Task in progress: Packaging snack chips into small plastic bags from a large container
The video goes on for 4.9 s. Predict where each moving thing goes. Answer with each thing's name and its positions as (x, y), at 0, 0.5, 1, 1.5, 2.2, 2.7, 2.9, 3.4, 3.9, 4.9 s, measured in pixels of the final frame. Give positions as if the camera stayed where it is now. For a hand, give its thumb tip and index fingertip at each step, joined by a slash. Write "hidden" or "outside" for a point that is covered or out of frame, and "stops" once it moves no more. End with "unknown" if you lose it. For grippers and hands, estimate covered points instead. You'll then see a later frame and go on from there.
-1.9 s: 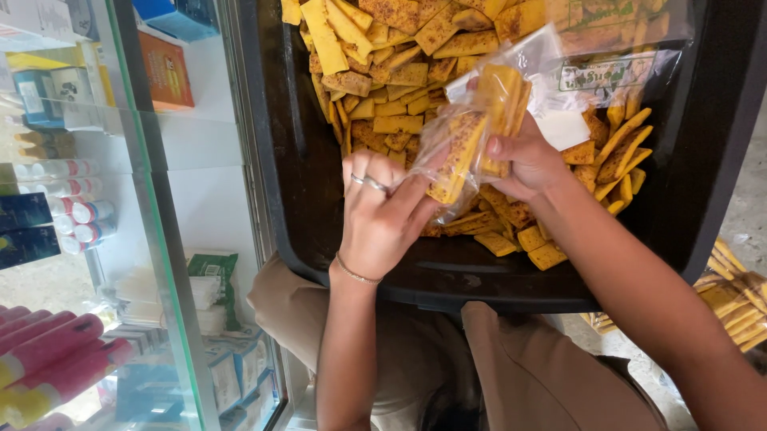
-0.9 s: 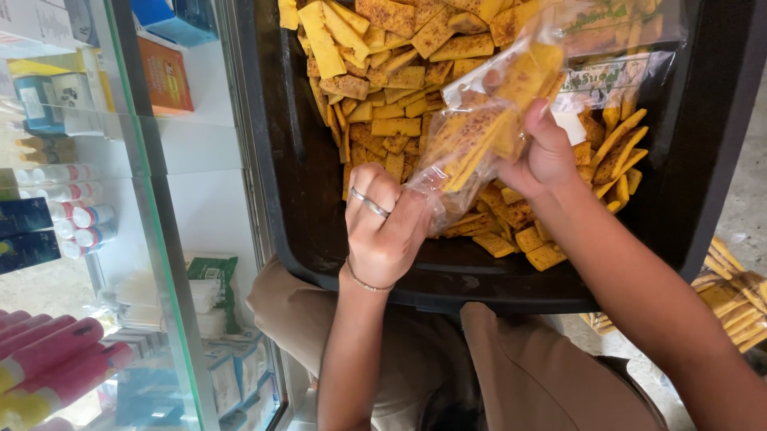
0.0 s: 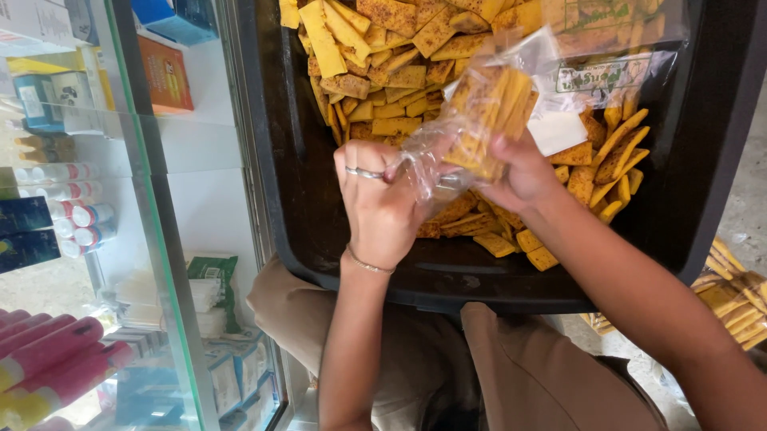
clear plastic bag of chips: (482, 126) (484, 128) (507, 118) (525, 134) (542, 88) (511, 127) (514, 126) stops
flat yellow rectangular chip: hidden hidden hidden hidden (357, 165) (450, 186) (468, 174) (455, 165) (472, 167) (481, 143)
left hand: (441, 153)/(432, 171) (437, 151)/(446, 159) (398, 184)/(394, 179) (392, 185)/(383, 181) (366, 192)/(346, 183) (438, 229)/(409, 219) (458, 212)/(434, 194) (447, 209)/(422, 183) (468, 206)/(438, 173) (431, 182)/(418, 220)
right hand: (490, 136)/(460, 110) (496, 142)/(464, 97) (542, 109)/(510, 75) (580, 98)/(526, 67) (601, 74)/(552, 41) (555, 126)/(510, 79) (549, 128)/(502, 81) (558, 122)/(510, 77) (548, 119)/(512, 69) (552, 113)/(508, 80)

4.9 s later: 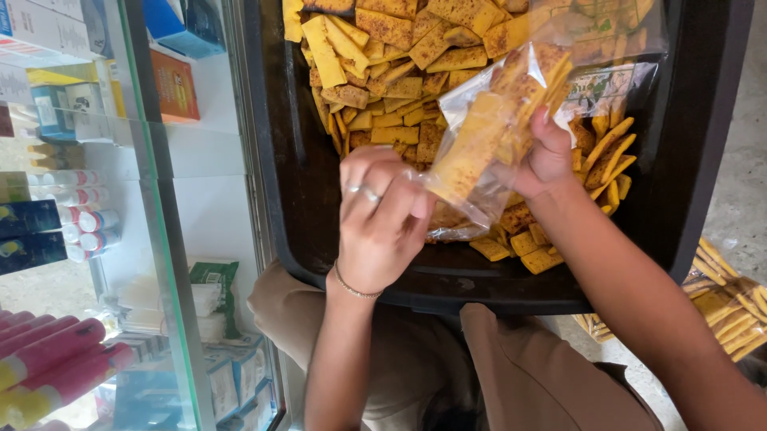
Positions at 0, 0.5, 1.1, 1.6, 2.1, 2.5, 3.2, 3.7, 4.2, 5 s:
clear plastic bag of chips: (503, 129) (496, 135) (471, 134) (476, 126) (484, 123) (488, 123) (484, 126) (485, 128) (465, 134) (466, 136)
flat yellow rectangular chip: (472, 146) (467, 147) (450, 160) (457, 147) (456, 143) (453, 140) (451, 124) (459, 118) (449, 121) (445, 129)
left hand: (421, 178)/(409, 214) (439, 195)/(458, 187) (423, 174)/(443, 173) (452, 178)/(454, 162) (453, 175)/(474, 151) (438, 187)/(443, 150) (416, 173)/(415, 198) (415, 177)/(441, 160) (437, 176)/(420, 215) (420, 187)/(439, 105)
right hand: (537, 116)/(496, 87) (515, 122)/(490, 103) (486, 118)/(458, 111) (492, 112)/(466, 107) (493, 113)/(469, 103) (493, 112)/(473, 99) (496, 114)/(474, 93) (507, 107)/(476, 89) (479, 123)/(452, 111) (475, 122)/(450, 109)

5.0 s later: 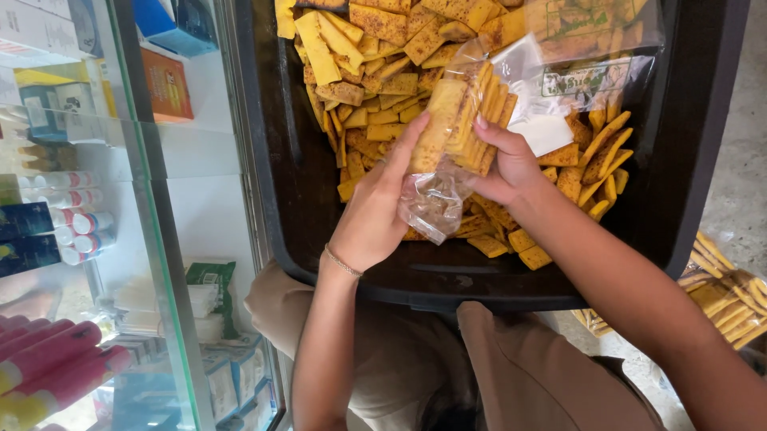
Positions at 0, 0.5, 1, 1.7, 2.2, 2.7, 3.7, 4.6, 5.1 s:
clear plastic bag of chips: (459, 132) (460, 134) (455, 143) (423, 165) (397, 175) (466, 165) (556, 115) (559, 124) (572, 127)
flat yellow rectangular chip: (439, 125) (446, 126) (448, 140) hidden hidden hidden hidden hidden hidden
left hand: (413, 184)/(430, 101) (435, 183)/(428, 133) (429, 201)/(432, 186) (404, 179)/(419, 169) (372, 146)/(377, 144) (468, 166)/(481, 125) (519, 123)/(533, 86) (537, 126)/(552, 91) (563, 108)/(567, 101)
right hand: (468, 118)/(444, 105) (481, 117)/(449, 107) (481, 112)/(441, 107) (442, 140)/(418, 144) (447, 176)/(423, 94) (454, 141)/(453, 126) (550, 95)/(573, 88) (534, 110)/(537, 89) (547, 118)/(556, 91)

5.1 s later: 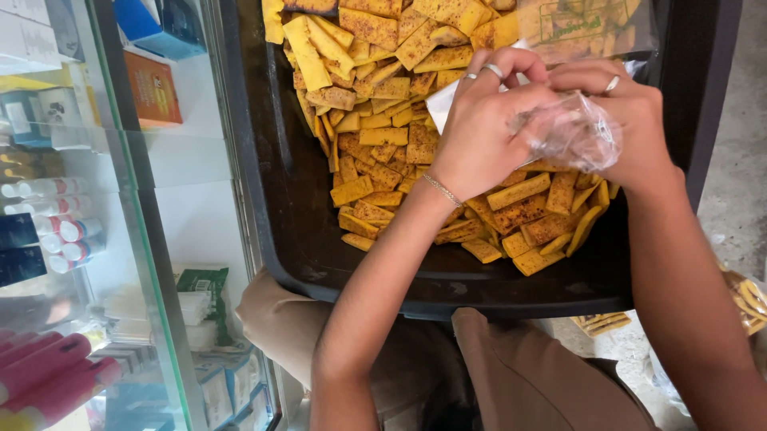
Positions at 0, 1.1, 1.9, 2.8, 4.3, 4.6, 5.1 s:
clear plastic bag of chips: (563, 134) (578, 112) (564, 125) (611, 202) (691, 152) (695, 156) (553, 113)
left hand: (553, 115)/(558, 109) (504, 124)/(506, 128) (499, 132)/(503, 131) (572, 183)/(579, 189) (613, 79)/(745, 63) (608, 57)/(710, 25) (498, 65)/(540, 52)
right hand: (538, 124)/(547, 97) (558, 113)/(570, 84) (568, 111)/(564, 108) (615, 177)/(596, 176) (751, 178)/(727, 79) outside/(580, 77) (572, 90)/(513, 87)

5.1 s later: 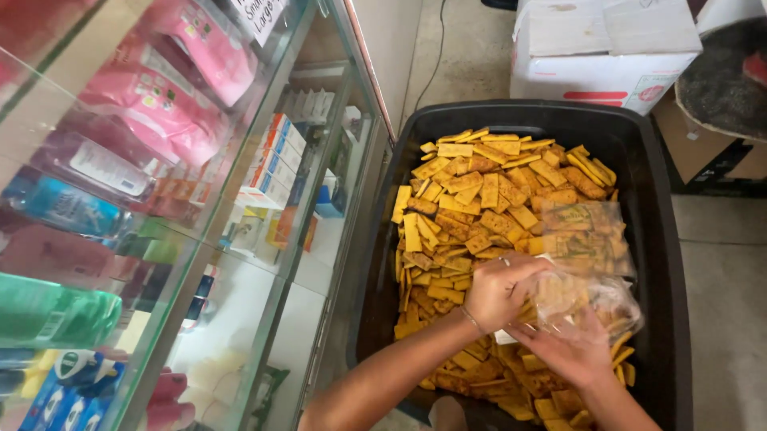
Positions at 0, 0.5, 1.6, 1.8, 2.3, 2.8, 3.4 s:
clear plastic bag of chips: (566, 305) (540, 288) (537, 267) (540, 266) (549, 281) (547, 284) (533, 289)
left hand: (526, 268)/(549, 266) (502, 264)/(521, 256) (508, 260)/(517, 259) (516, 263)/(525, 257) (554, 294)/(553, 273) (545, 270)/(550, 266) (518, 260)/(524, 250)
right hand: (581, 295)/(540, 286) (566, 300)/(507, 299) (567, 269)/(589, 248) (575, 267)/(570, 264) (565, 258)/(568, 251) (572, 259)/(576, 255) (583, 294)/(555, 286)

